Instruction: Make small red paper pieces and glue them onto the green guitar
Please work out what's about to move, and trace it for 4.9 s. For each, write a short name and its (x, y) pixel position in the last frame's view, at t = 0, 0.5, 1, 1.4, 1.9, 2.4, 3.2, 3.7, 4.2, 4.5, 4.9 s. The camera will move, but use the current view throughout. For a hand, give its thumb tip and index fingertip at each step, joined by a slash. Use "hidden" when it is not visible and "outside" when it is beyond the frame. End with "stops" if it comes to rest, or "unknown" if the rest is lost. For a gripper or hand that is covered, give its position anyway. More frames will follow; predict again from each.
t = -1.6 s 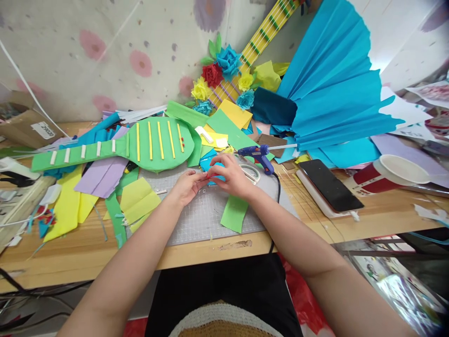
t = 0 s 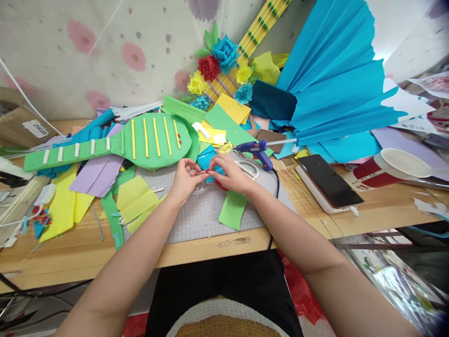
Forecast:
left hand: (210, 175)/(194, 164) (207, 174)/(192, 162) (208, 178)/(194, 163) (209, 178)/(195, 164) (209, 179)/(196, 164) (211, 179)/(197, 165) (212, 179)/(204, 168) (214, 181)/(200, 168) (216, 182)/(204, 165) (215, 179)/(203, 166) (213, 176)/(200, 166)
right hand: (209, 172)/(212, 173) (215, 175)/(213, 169) (213, 181)/(208, 162) (210, 177)/(208, 170) (211, 177)/(211, 178) (211, 178)/(210, 179) (211, 179)/(212, 179) (211, 176)/(211, 176) (209, 177)/(213, 178) (210, 176)/(213, 177) (212, 178)/(212, 172)

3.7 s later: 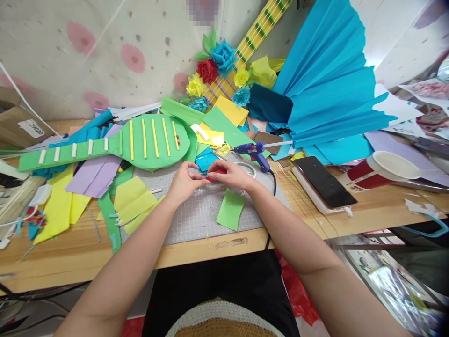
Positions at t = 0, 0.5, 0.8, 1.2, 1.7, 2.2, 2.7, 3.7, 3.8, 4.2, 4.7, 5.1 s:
right hand: (209, 177)/(209, 177) (207, 178)/(211, 179) (208, 177)/(211, 178) (210, 179)/(210, 173) (212, 173)/(212, 169) (208, 178)/(210, 177) (211, 177)/(213, 178) (212, 178)/(211, 178) (213, 178)/(210, 174) (210, 183)/(205, 166) (214, 179)/(209, 169) (209, 181)/(206, 171)

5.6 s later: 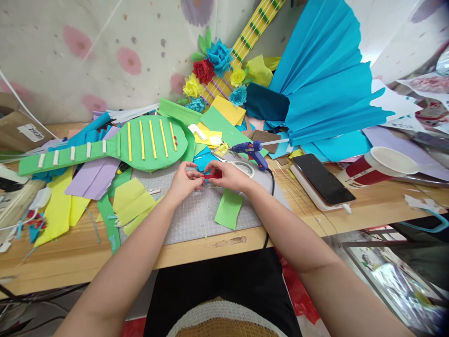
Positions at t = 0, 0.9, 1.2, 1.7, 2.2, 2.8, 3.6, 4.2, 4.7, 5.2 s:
red paper strip: (214, 174) (214, 172) (212, 174) (209, 168) (200, 154) (192, 147) (196, 147) (197, 150) (197, 161) (197, 161)
white-handled scissors: (242, 168) (242, 168) (242, 168) (236, 168) (231, 168) (231, 156) (212, 173) (213, 174) (224, 169) (226, 174)
left hand: (207, 179)/(196, 167) (210, 179)/(200, 170) (211, 179)/(208, 175) (204, 173)/(201, 171) (194, 166)/(191, 165) (188, 161)/(183, 160) (188, 162)/(179, 162) (188, 164)/(184, 160) (190, 164)/(186, 160) (195, 165)/(188, 163)
right hand: (209, 180)/(206, 174) (208, 178)/(211, 173) (208, 177)/(210, 173) (216, 163)/(218, 161) (238, 170)/(240, 168) (235, 167)/(238, 164) (207, 186)/(217, 180) (207, 184)/(218, 179) (225, 175)/(232, 173) (233, 169)/(233, 168)

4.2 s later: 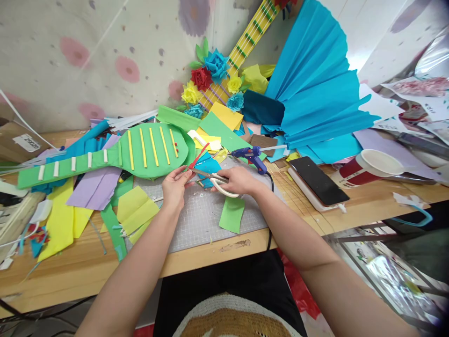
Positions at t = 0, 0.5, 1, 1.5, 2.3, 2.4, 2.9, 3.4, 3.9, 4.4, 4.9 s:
red paper strip: (199, 156) (199, 167) stops
small rolled red paper piece: hidden (192, 172) (195, 173) (199, 175) (203, 176) stops
white-handled scissors: (215, 181) (225, 174) (232, 180) stops
blue hot glue gun: (248, 154) (248, 154) (248, 154) (248, 154) (232, 164) stops
left hand: (191, 171)/(186, 167) (193, 171)/(188, 167) (198, 172)/(191, 170) (203, 176)/(198, 173) (205, 178)/(202, 174) (205, 178)/(202, 174) (206, 178)/(203, 175) stops
right hand: (211, 190)/(220, 184) (226, 180)/(233, 178) (234, 174)/(235, 173) (248, 164)/(252, 164) (231, 174)/(228, 168) stops

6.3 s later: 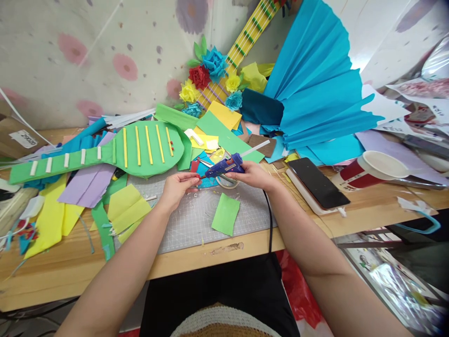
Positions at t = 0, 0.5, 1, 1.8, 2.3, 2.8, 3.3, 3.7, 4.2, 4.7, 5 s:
blue hot glue gun: (227, 165) (234, 157) (243, 154) stops
left hand: (202, 178)/(198, 175) (203, 179)/(199, 175) (202, 181)/(199, 174) (204, 181)/(198, 179) (201, 178)/(191, 181) (195, 172)/(191, 175) (193, 171)/(188, 179) (194, 174)/(192, 182) (195, 170)/(192, 180) (199, 175)/(199, 179) (201, 177)/(199, 179)
right hand: (226, 175)/(222, 167) (232, 165)/(232, 162) (239, 162)/(242, 160) (243, 162)/(245, 161) (243, 161)/(246, 157) (245, 166)/(255, 158) (219, 177)/(228, 179) (189, 185)/(192, 177) (195, 181)/(198, 176) (195, 182)/(201, 177) (196, 181)/(201, 179)

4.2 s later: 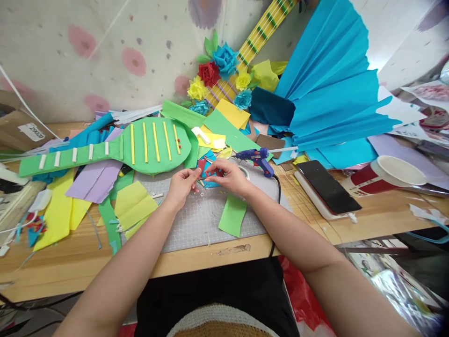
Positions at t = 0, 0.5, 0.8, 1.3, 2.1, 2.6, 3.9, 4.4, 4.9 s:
small rolled red paper piece: (201, 172) (206, 176) (205, 176) (205, 177) (209, 172) (206, 173) (212, 171) (211, 186) (211, 186)
left hand: (204, 170)/(200, 179) (208, 175)/(207, 178) (209, 176)/(207, 179) (202, 179)/(203, 180) unknown
right hand: (203, 181)/(206, 175) (204, 182)/(209, 177) (204, 181)/(208, 178) (205, 181)/(208, 178) (209, 171)/(205, 174) (207, 169)/(206, 172) (212, 171)/(211, 169) (208, 170)/(215, 180) (216, 166)/(219, 171)

